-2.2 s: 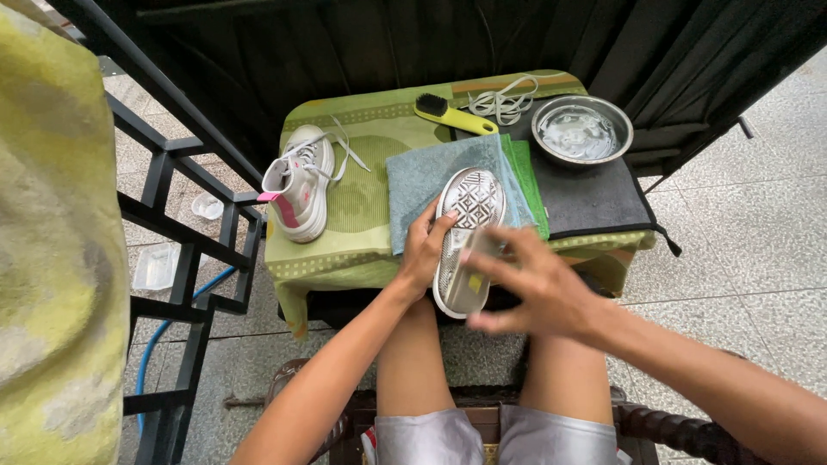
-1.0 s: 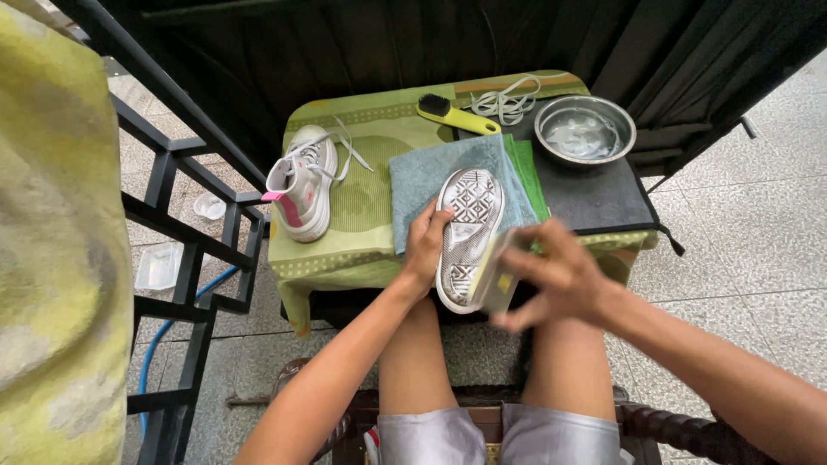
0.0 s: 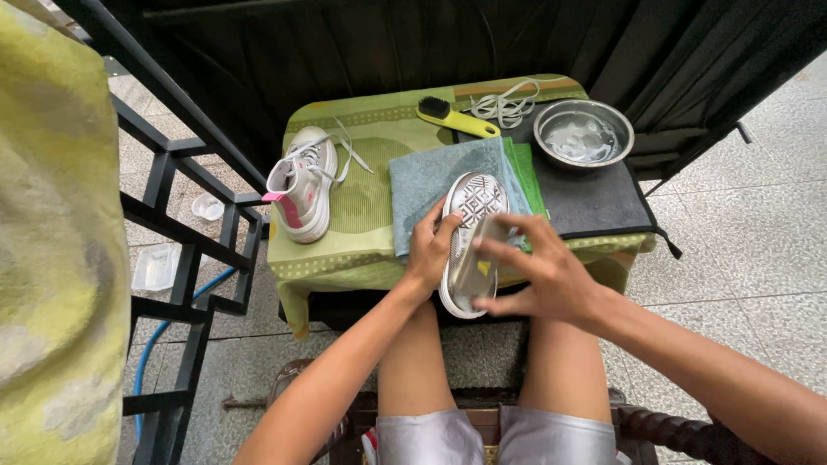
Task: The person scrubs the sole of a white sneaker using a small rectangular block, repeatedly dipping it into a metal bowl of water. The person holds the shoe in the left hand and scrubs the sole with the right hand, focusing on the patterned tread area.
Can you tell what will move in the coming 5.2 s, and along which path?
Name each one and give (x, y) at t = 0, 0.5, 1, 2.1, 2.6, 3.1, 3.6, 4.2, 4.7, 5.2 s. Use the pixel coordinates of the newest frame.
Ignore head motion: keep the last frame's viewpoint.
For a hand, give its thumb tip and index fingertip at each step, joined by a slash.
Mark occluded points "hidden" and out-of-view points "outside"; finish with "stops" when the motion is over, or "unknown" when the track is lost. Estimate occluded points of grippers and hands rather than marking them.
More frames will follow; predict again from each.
gray rectangular scrub block with yellow logo: (479, 262) (459, 302) (475, 257) (462, 240) (465, 269) (456, 270) (470, 224) (485, 189) (488, 189) (502, 175)
left hand: (461, 212)/(457, 189) (460, 205)/(460, 187) (456, 202)/(458, 188) (452, 205)/(463, 187) (442, 204)/(454, 189) (448, 201)/(461, 187) (447, 202)/(464, 190) (454, 206)/(464, 187) (450, 211)/(461, 189) (459, 213)/(468, 188)
right hand: (477, 308)/(473, 240) (465, 353)/(444, 289) (472, 303)/(466, 236) (464, 286)/(460, 223) (468, 317)/(458, 252) (459, 316)/(458, 263) (467, 269)/(463, 208) (480, 220)/(480, 165) (481, 222)/(486, 172) (491, 205)/(502, 154)

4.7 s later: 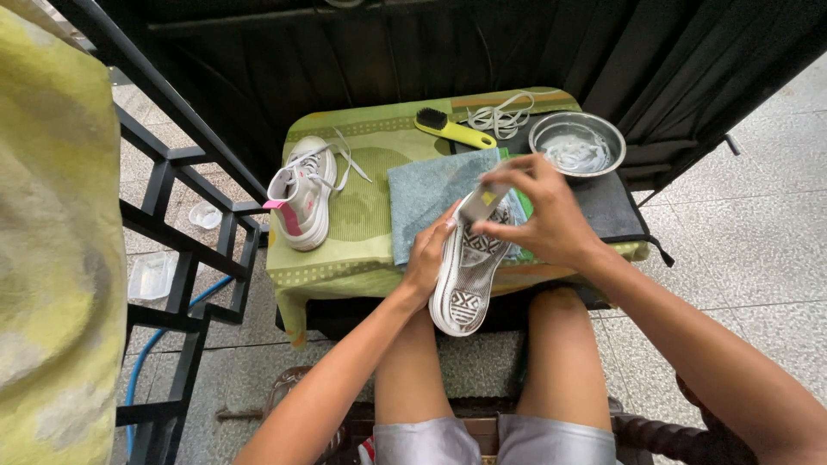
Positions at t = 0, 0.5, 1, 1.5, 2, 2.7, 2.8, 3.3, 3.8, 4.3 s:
gray rectangular scrub block with yellow logo: (485, 199) (498, 186) (467, 239) (504, 182) (482, 200) (514, 182) (508, 191) (524, 192) (507, 246) (509, 238)
right hand: (478, 231)/(482, 183) (488, 215)/(498, 166) (465, 280)/(458, 222) (490, 210)/(504, 166) (475, 227)/(478, 177) (501, 203)/(512, 168) (495, 217)/(507, 176) (507, 213)/(522, 178) (496, 284)/(504, 228) (497, 274)/(510, 223)

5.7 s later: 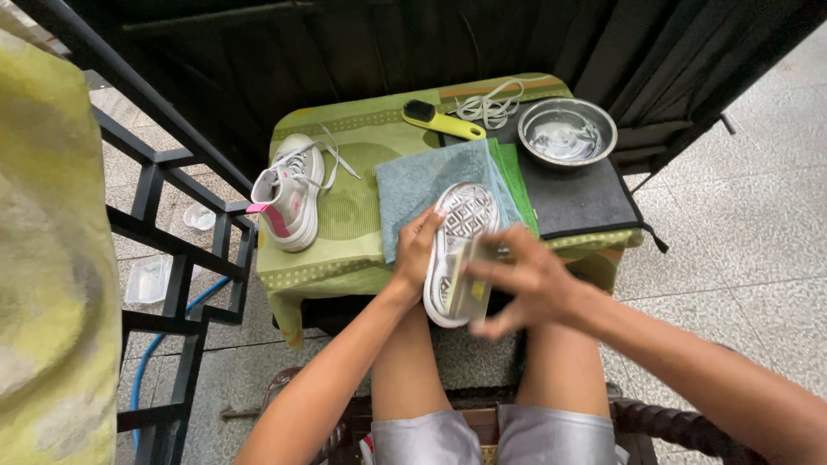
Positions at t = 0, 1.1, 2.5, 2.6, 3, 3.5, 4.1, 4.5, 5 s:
gray rectangular scrub block with yellow logo: (474, 282) (470, 254) (462, 268) (478, 236) (470, 279) (485, 255) (461, 275) (470, 235) (438, 285)
right hand: (477, 334)/(468, 269) (461, 297)/(460, 234) (465, 307)/(453, 248) (472, 280)/(471, 222) (469, 323)/(459, 263) (479, 301)/(478, 239) (461, 317)/(451, 257) (464, 276)/(461, 220) (440, 333)/(419, 272)

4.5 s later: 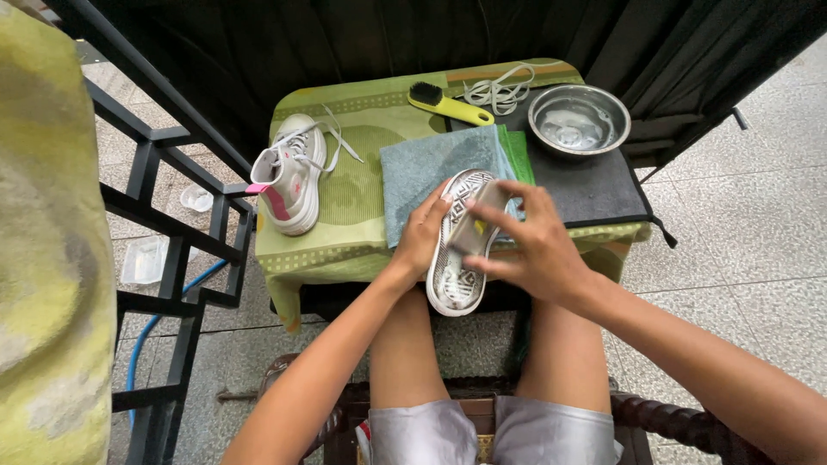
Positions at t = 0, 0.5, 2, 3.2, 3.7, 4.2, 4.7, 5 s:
gray rectangular scrub block with yellow logo: (477, 222) (443, 274) (474, 184) (483, 160) (476, 169) (482, 176) (499, 171) (499, 175)
left hand: (443, 197)/(453, 176) (449, 197)/(456, 175) (443, 193)/(457, 176) (447, 197)/(456, 172) (444, 208)/(455, 181) (445, 208)/(456, 176) (449, 210)/(460, 176) (450, 213)/(462, 178)
right hand: (470, 264)/(469, 206) (444, 322)/(424, 260) (467, 227)/(463, 174) (476, 187)/(480, 139) (471, 195)/(472, 148) (471, 204)/(474, 161) (484, 202)/(497, 158) (484, 208)/(498, 165)

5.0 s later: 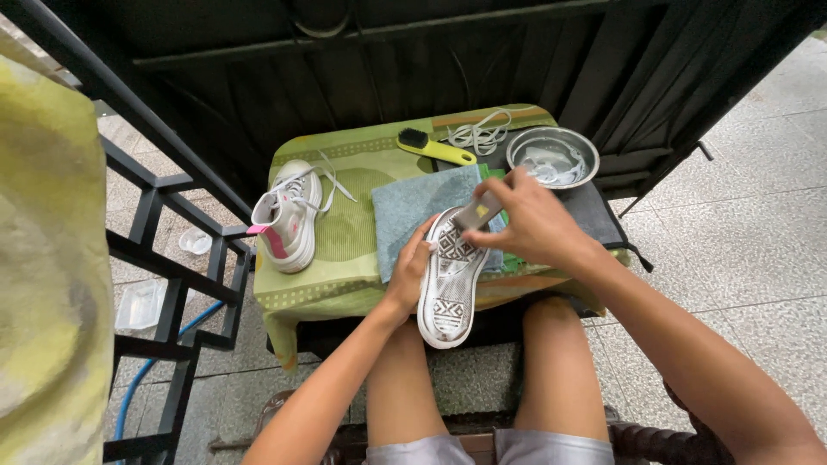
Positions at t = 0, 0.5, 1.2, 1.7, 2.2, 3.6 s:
gray rectangular scrub block with yellow logo: (479, 211) (475, 237) (476, 236) (479, 245) (481, 207) (464, 225)
right hand: (467, 241)/(478, 202) (467, 272)/(465, 226) (464, 275)/(471, 228) (473, 288)/(471, 232) (470, 238)/(478, 193) (457, 266)/(454, 216)

